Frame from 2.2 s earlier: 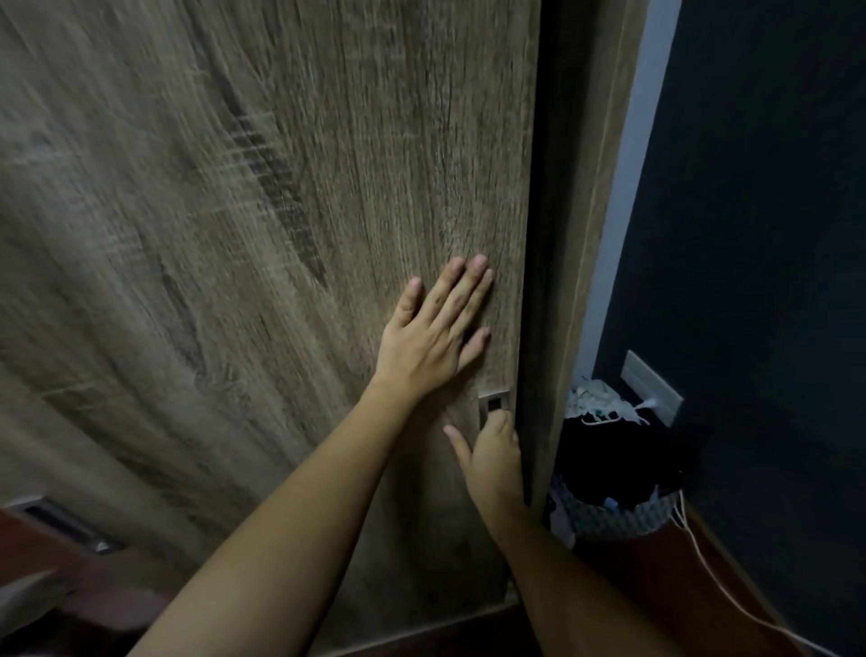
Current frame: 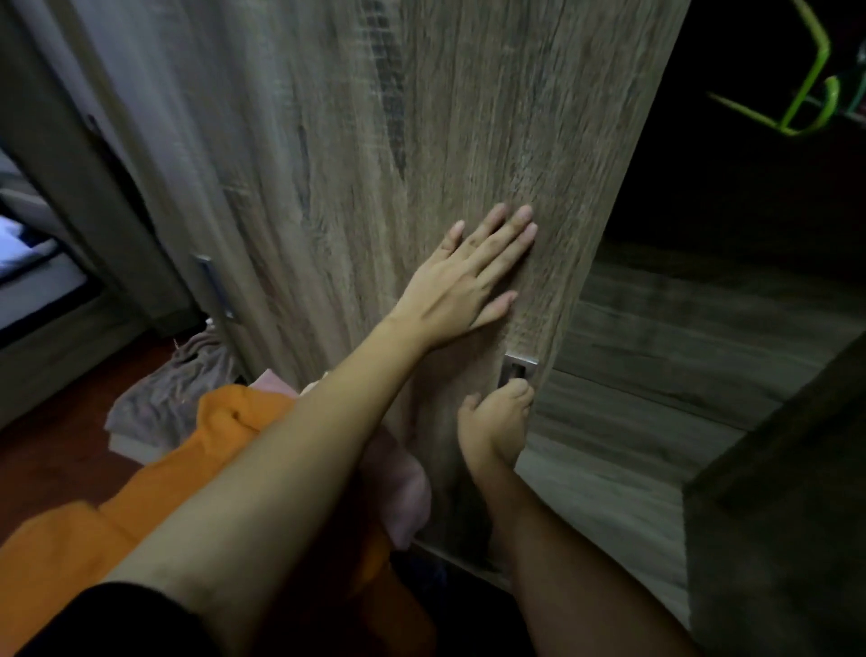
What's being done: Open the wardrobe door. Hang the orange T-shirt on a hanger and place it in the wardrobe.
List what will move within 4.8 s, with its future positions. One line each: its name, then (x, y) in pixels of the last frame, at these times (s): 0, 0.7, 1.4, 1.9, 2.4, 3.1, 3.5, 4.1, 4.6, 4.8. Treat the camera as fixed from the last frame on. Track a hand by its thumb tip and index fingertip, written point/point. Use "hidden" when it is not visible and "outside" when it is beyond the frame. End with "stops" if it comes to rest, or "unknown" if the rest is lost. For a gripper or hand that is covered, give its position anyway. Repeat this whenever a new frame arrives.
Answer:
wooden sliding wardrobe door: (392, 203) outside stops
orange T-shirt: (203, 474) (222, 635) outside outside outside outside outside outside outside outside
left hand: (492, 292)/(497, 227) (125, 503)/(72, 505) outside (576, 379)/(501, 313) outside outside/(835, 327) (826, 332)/(844, 324) outside outside outside/(820, 36)
right hand: (478, 401)/(506, 389) (195, 441)/(246, 410) (317, 376)/(315, 381) outside/(813, 126) outside outside outside outside outside outside

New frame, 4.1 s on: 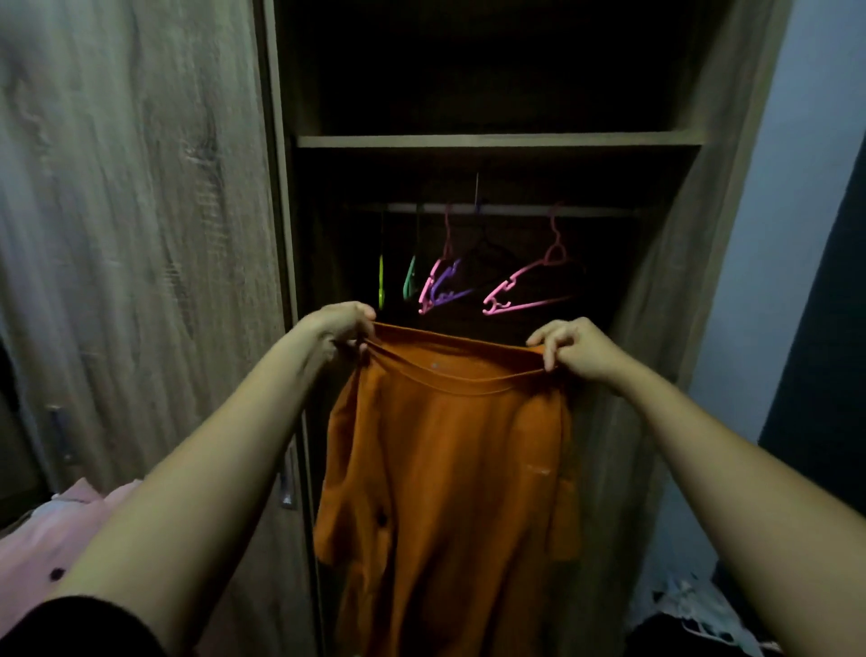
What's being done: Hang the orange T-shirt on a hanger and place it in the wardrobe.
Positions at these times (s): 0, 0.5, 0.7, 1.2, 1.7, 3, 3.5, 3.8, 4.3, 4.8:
orange T-shirt: (453, 494) (426, 481) (443, 478) (495, 457) (473, 496) (429, 482) (465, 468) (455, 472) (427, 480) (400, 478)
lime-green plastic hanger: (382, 280) (382, 280) (382, 280) (389, 279) (340, 281) (349, 341) (370, 325) (412, 331) (393, 338) (379, 317)
left hand: (368, 338)/(374, 317) (348, 304)/(358, 305) (356, 279)/(357, 278) (397, 269)/(396, 264) (325, 310)/(326, 310) (272, 369)/(274, 354) (354, 431)/(346, 430) (291, 389)/(298, 395) (334, 341)/(340, 321) (287, 321)/(289, 335)
right hand: (564, 364)/(541, 374) (487, 333)/(464, 334) (463, 331)/(437, 331) (481, 343)/(466, 329) (462, 354)/(449, 345) (380, 313)/(404, 317) (404, 290)/(421, 287) (449, 309)/(459, 306) (429, 317)/(436, 327) (475, 322)/(470, 325)

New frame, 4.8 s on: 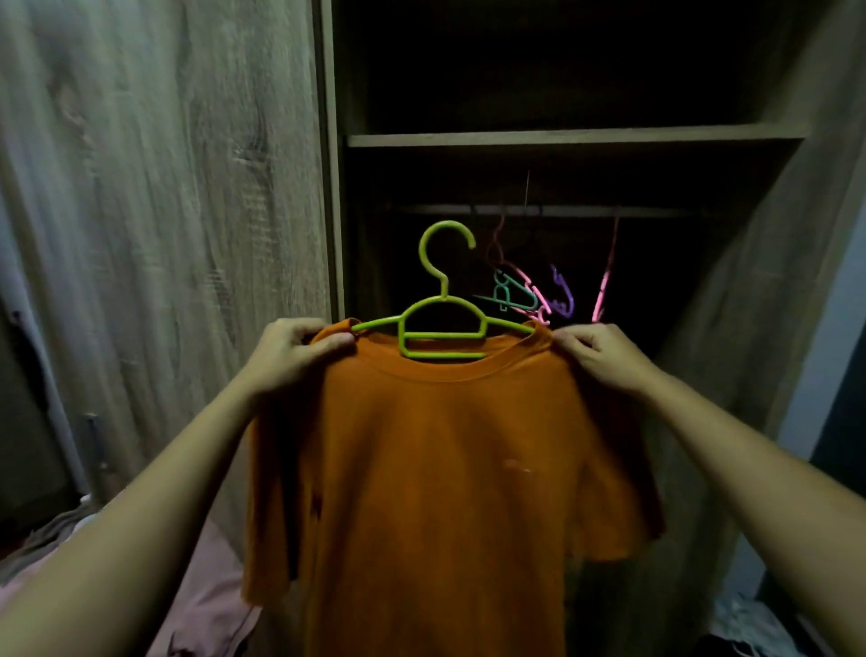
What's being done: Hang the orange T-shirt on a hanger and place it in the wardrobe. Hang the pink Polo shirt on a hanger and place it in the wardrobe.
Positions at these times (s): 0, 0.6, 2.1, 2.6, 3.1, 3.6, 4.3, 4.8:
orange T-shirt: (447, 494) (435, 493) (448, 381) (452, 379) (386, 419) stops
lime-green plastic hanger: (444, 329) (453, 324) (419, 242) (424, 246) hidden hidden hidden hidden
pink polo shirt: (196, 603) (196, 603) (196, 603) (196, 603) (196, 603) (196, 603) outside outside
left hand: (353, 335)/(348, 349) (364, 328)/(355, 341) (454, 289)/(429, 251) (460, 293)/(435, 263) (333, 341)/(332, 324) (3, 562)/outside outside (80, 508)/(97, 496)
right hand: (549, 334)/(537, 337) (516, 326)/(516, 340) (421, 244)/(418, 248) (427, 256)/(433, 265) (367, 272)/(363, 277) (158, 462)/(162, 464) (105, 446)/(90, 447) (65, 415)/(90, 428)

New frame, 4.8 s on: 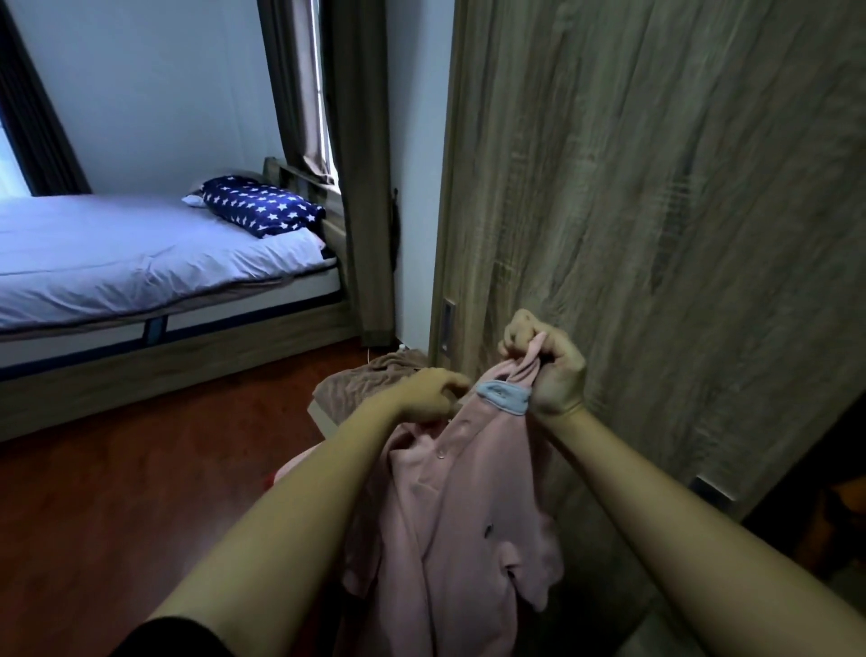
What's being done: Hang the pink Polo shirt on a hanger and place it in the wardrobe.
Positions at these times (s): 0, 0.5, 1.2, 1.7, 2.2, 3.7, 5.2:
pink polo shirt: (453, 522) (443, 560) outside hidden hidden outside outside
left hand: (463, 412)/(472, 403) (495, 316)/(457, 332) (541, 324)/(536, 302) (851, 433)/outside outside outside outside
right hand: (517, 339)/(527, 360) (498, 381)/(517, 358) outside outside unknown

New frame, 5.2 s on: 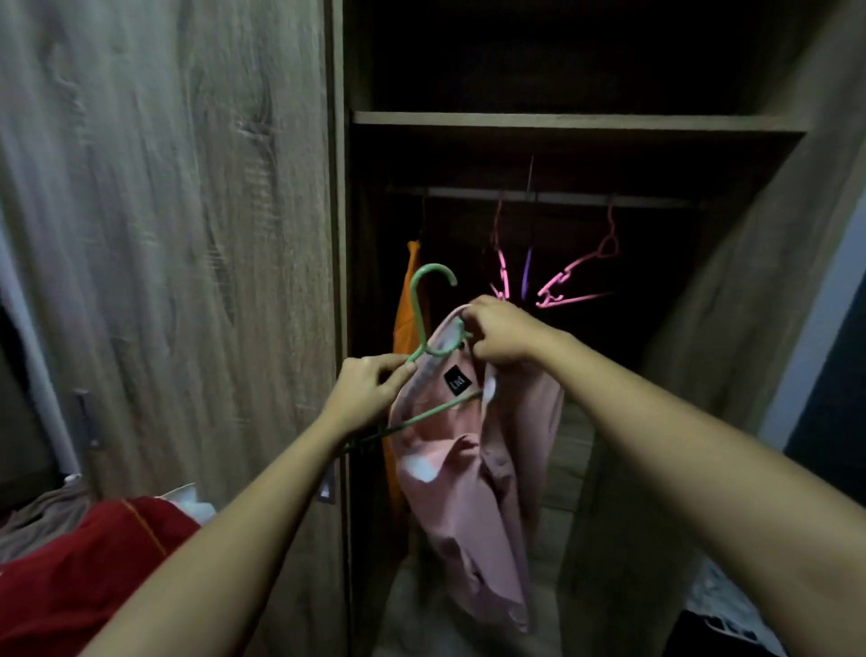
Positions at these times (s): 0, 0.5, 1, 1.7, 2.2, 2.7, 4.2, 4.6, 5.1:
pink polo shirt: (474, 467) (510, 475) (553, 474) (516, 474) (488, 461) (449, 444) (491, 464) (386, 443) (429, 423)
mint-green plastic hanger: (430, 359) (437, 314) (509, 312) (494, 327) (498, 280) (423, 252) (483, 294) (433, 292) (463, 250)
left hand: (412, 362)/(415, 361) (427, 360)/(420, 338) (384, 403)/(404, 396) (362, 325)/(369, 323) (444, 314)/(423, 272) (373, 282)/(334, 292) (390, 347)/(396, 340) (375, 327)/(361, 334) (405, 278)/(395, 282)
right hand: (473, 350)/(464, 329) (500, 301)/(527, 300) (588, 314)/(608, 314) (556, 337)/(576, 328) (564, 298)/(582, 316) (620, 344)/(617, 360) (560, 307)/(564, 317) (435, 290)/(437, 311) (425, 268)/(439, 281)

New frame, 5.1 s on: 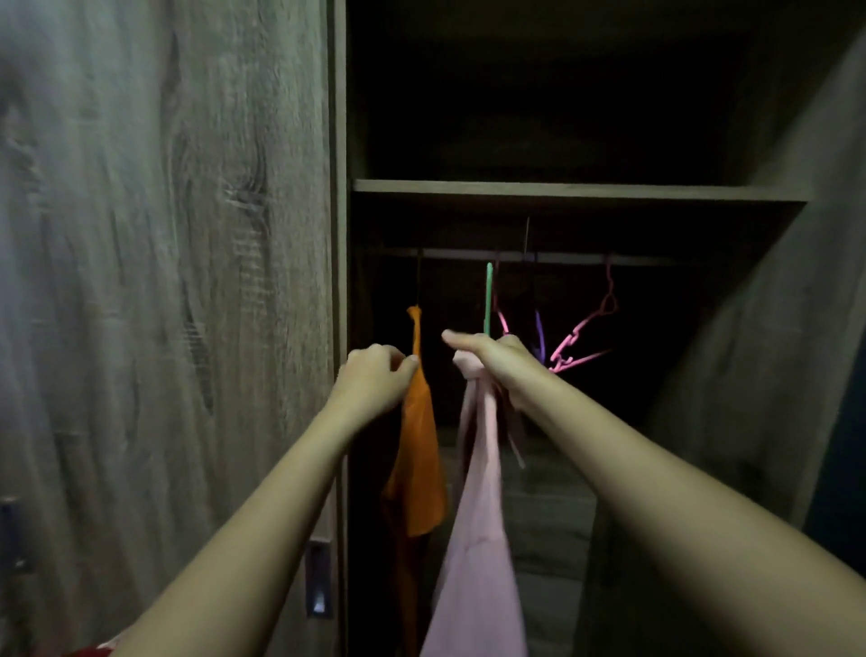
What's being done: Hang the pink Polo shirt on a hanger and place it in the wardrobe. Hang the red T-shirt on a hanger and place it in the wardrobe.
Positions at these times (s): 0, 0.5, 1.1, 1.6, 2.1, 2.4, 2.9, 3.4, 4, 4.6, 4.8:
orange T-shirt: (417, 467) (420, 437) (410, 402) (415, 430) (424, 390) stops
pink polo shirt: (476, 542) (488, 416) (449, 410) (460, 425) (485, 444) (500, 436) outside stops
mint-green plastic hanger: (489, 325) (462, 300) (449, 277) (448, 289) (453, 294) (458, 292) hidden hidden hidden hidden hidden
red T-shirt: (92, 652) (92, 652) (92, 652) (92, 652) (92, 652) (92, 652) (92, 652) outside outside outside outside
left hand: (422, 356)/(408, 359) (394, 347)/(378, 333) (408, 349)/(407, 325) (428, 324)/(404, 298) (463, 349)/(457, 321) (461, 336)/(448, 316) (193, 548)/(186, 529) outside outside outside outside/(17, 616)
right hand: (445, 344)/(459, 358) (459, 316)/(462, 323) (438, 302)/(441, 301) (473, 287)/(480, 282) (494, 340)/(499, 319) (493, 336)/(491, 315) (290, 513)/(274, 491) outside/(68, 652) (29, 615)/(9, 621) (206, 496)/(199, 498) (304, 513)/(293, 503)

